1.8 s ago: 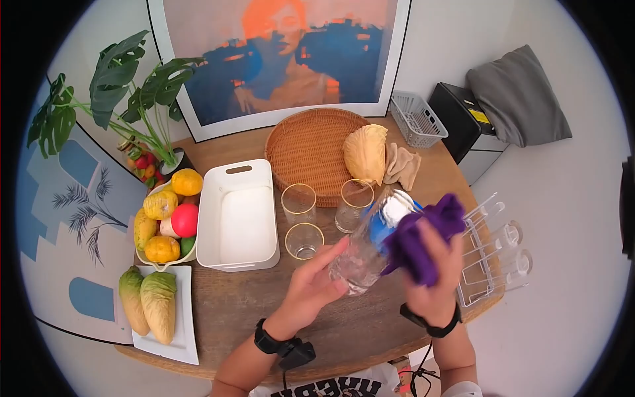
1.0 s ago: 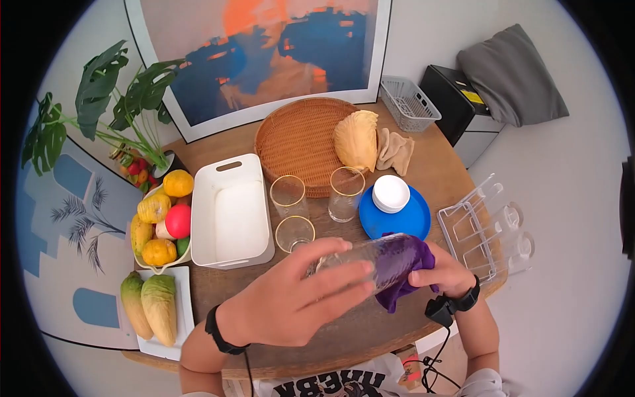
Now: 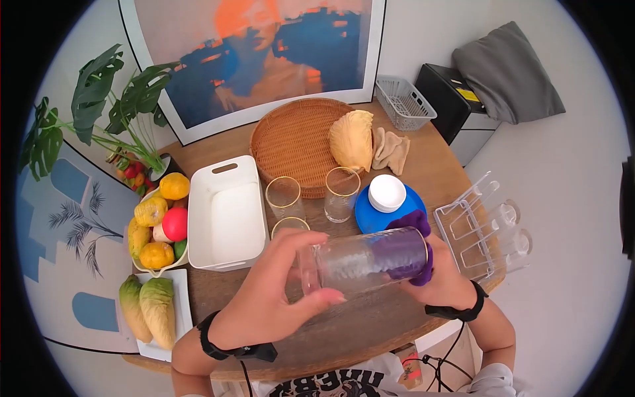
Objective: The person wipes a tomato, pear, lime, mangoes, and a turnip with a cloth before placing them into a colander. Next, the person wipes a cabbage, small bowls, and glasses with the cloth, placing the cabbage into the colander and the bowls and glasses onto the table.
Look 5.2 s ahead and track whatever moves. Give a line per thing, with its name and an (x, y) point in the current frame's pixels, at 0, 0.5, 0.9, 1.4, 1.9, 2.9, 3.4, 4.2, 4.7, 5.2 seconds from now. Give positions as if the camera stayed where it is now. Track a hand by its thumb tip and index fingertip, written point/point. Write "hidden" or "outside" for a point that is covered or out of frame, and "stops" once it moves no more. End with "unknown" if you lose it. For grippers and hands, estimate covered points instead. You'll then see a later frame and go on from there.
purple cloth: (409, 248) (416, 263) (410, 275) (424, 252) (409, 253) (400, 226) (425, 286) (424, 282) (436, 274) (446, 250)
gold-rimmed drinking glass: (363, 262) (365, 272) (354, 299) (367, 279) (368, 259) (355, 233) (355, 224) stops
gold-rimmed drinking glass: (502, 216) (502, 216) (502, 216) (502, 216) (502, 216) (502, 216) (502, 216) (510, 218) (524, 169) (411, 226)
left hand: (331, 284)/(325, 241) (339, 309)/(344, 275) (309, 265)/(329, 291) (324, 288)/(330, 257) (342, 300)/(342, 258) (362, 255)/(343, 230) (380, 284)/(370, 247) (502, 224)/(514, 206) (514, 186)/(493, 147) (380, 262)/(382, 224)
right hand: (390, 277)/(385, 250) (398, 299)/(396, 245) (422, 296)/(408, 287) (404, 287)/(408, 260) (403, 276)/(395, 235) (387, 249)/(390, 221) (416, 295)/(416, 281) (427, 278)/(418, 268) (446, 278)/(432, 261) (425, 295)/(433, 233)

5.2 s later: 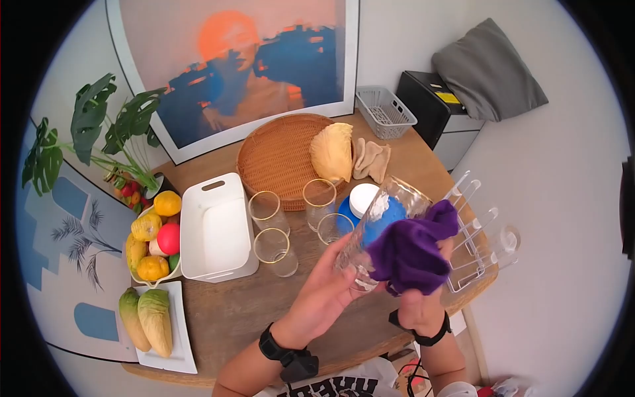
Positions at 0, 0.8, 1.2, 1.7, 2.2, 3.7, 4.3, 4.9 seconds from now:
purple cloth: (415, 250) (367, 265) (406, 218) (368, 262) (350, 282) (347, 265) (338, 258) (346, 245)
gold-rimmed drinking glass: (382, 230) (354, 226) (353, 246) (346, 237) (336, 237) (322, 225) (317, 238) (321, 236)
left hand: (350, 264)/(355, 229) (327, 274)/(315, 227) (342, 299)/(327, 240) (330, 296)/(327, 235) (308, 283)/(324, 238) (286, 266)/(313, 224) (318, 292)/(304, 224) (305, 268)/(299, 219)
right hand: (394, 294)/(403, 235) (346, 293)/(336, 262) (389, 238)/(400, 200) (344, 291)/(342, 262) (333, 306)/(324, 281) (327, 297)/(318, 265) (325, 288)/(312, 257) (334, 275)/(326, 239)

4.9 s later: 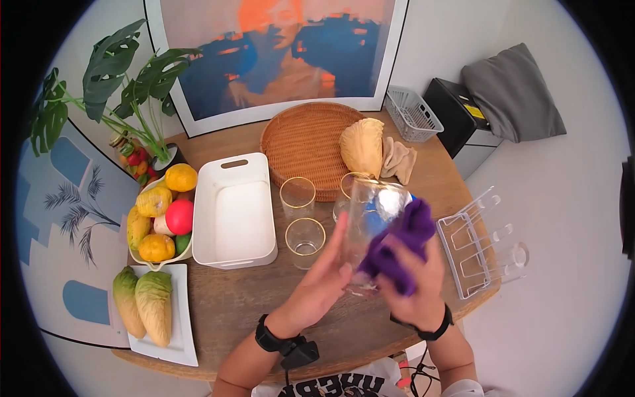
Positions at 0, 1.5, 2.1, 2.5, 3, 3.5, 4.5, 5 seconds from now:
purple cloth: (399, 245) (383, 284) (449, 243) (426, 255) (405, 274) (417, 272) (395, 309) (386, 303)
gold-rimmed drinking glass: (369, 233) (367, 230) (370, 263) (368, 276) (382, 292) (391, 298) (375, 316) (366, 315)
left hand: (355, 266)/(341, 212) (348, 272)/(336, 214) (349, 310)/(326, 239) (343, 308)/(342, 259) (347, 319)/(382, 301) (363, 319)/(380, 290) (347, 325)/(367, 314) (336, 333)/(346, 303)
right hand: (380, 274)/(384, 238) (376, 307)/(369, 273) (462, 274)/(431, 251) (437, 270)/(440, 255) (389, 295)/(392, 261) (399, 298)/(401, 263) (382, 313)/(378, 300) (378, 320)/(385, 290)

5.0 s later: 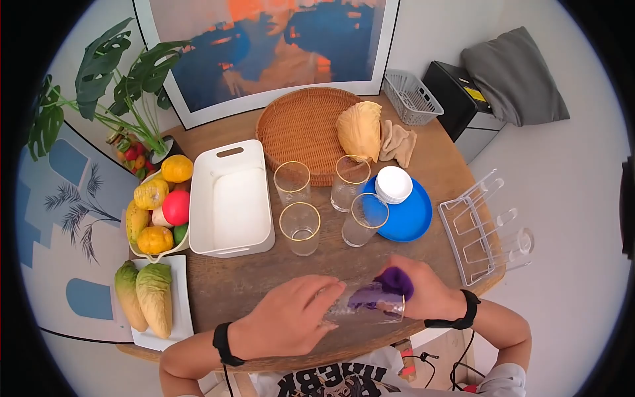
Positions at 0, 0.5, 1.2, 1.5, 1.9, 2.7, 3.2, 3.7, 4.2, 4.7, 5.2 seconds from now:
purple cloth: (385, 290) (370, 318) (406, 254) (411, 273) (415, 281) (421, 291) (425, 295) (459, 272) (437, 245) (460, 211) (427, 229)
gold-rimmed drinking glass: (362, 303) (336, 336) (308, 278) stops
gold-rimmed drinking glass: (516, 244) (516, 244) (516, 244) (516, 244) (516, 244) (535, 232) (548, 224) (470, 231) (405, 229) (417, 249) (401, 214)
left hand: (332, 321)/(341, 290) (318, 340)/(347, 332) (313, 297)/(300, 261) (317, 299)/(302, 258) (299, 298)/(295, 266) (523, 246)/(535, 238) (539, 229)/(541, 207) (449, 275)/(429, 220) (401, 282)/(380, 239) (411, 305)/(391, 233) (409, 285)/(367, 204)
right hand: (376, 308)/(383, 276) (373, 309)/(364, 297) (399, 261)/(398, 227) (434, 254)/(410, 257) (438, 265)/(413, 270) (438, 276)/(418, 272) (447, 279)/(423, 271) (498, 273)/(468, 229) (458, 278)/(441, 240) (460, 236)/(464, 197) (399, 281)/(392, 266)

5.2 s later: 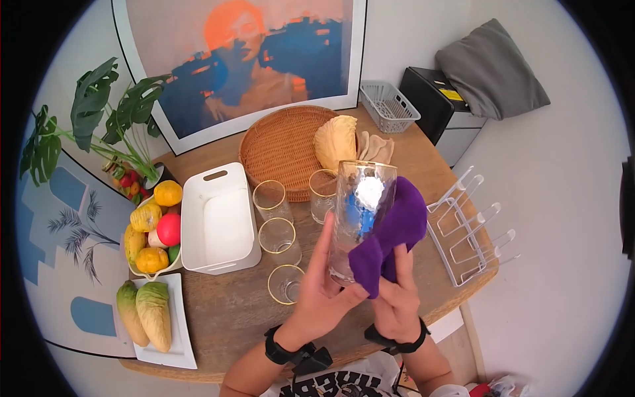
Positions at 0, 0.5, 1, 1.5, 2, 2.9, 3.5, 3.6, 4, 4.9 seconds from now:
purple cloth: (392, 233) (413, 203) (416, 231) (409, 216) (394, 221) (408, 217) (403, 205) (400, 207) (396, 214) (396, 251)
gold-rimmed drinking glass: (361, 220) (383, 241) (388, 231) (405, 263) (404, 230) (391, 222) (379, 235) (378, 235) (371, 240) (347, 231)
left hand: (372, 287)/(330, 214) (383, 300)/(359, 233) (341, 265)/(376, 231) (347, 276)/(401, 270) (380, 270)/(372, 235) (387, 266)/(360, 209) (396, 292)/(374, 224) (394, 294)/(374, 229) (376, 288)/(352, 214) (345, 257)/(365, 232)
right hand: (369, 285)/(358, 271) (417, 230)/(420, 187) (374, 294)/(384, 251) (454, 271)/(421, 215) (435, 241)/(401, 222) (417, 240)/(411, 203) (397, 264)/(397, 217) (399, 259)/(399, 205) (397, 270)/(389, 221) (360, 322)/(386, 277)

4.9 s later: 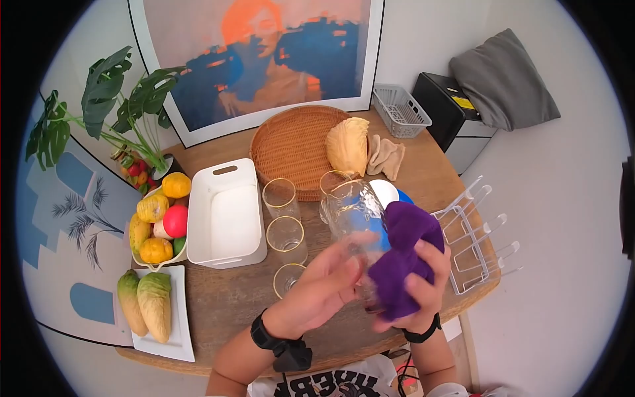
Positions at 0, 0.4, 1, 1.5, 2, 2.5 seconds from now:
purple cloth: (405, 256) (412, 243) (377, 273) (372, 304) (350, 334) (376, 300)
gold-rimmed drinking glass: (357, 233) (371, 248) (354, 235) (344, 300) (308, 358) (347, 297)
left hand: (355, 259)/(374, 235) (376, 282)/(367, 225) (321, 243)/(355, 224) (310, 318)/(340, 263) (285, 339)/(326, 349) (333, 329)/(336, 276)
right hand: (364, 323)/(394, 280) (425, 268)/(407, 246) (377, 278)/(368, 252) (366, 327)/(361, 300) (364, 357)/(357, 348) (368, 330)/(379, 306)

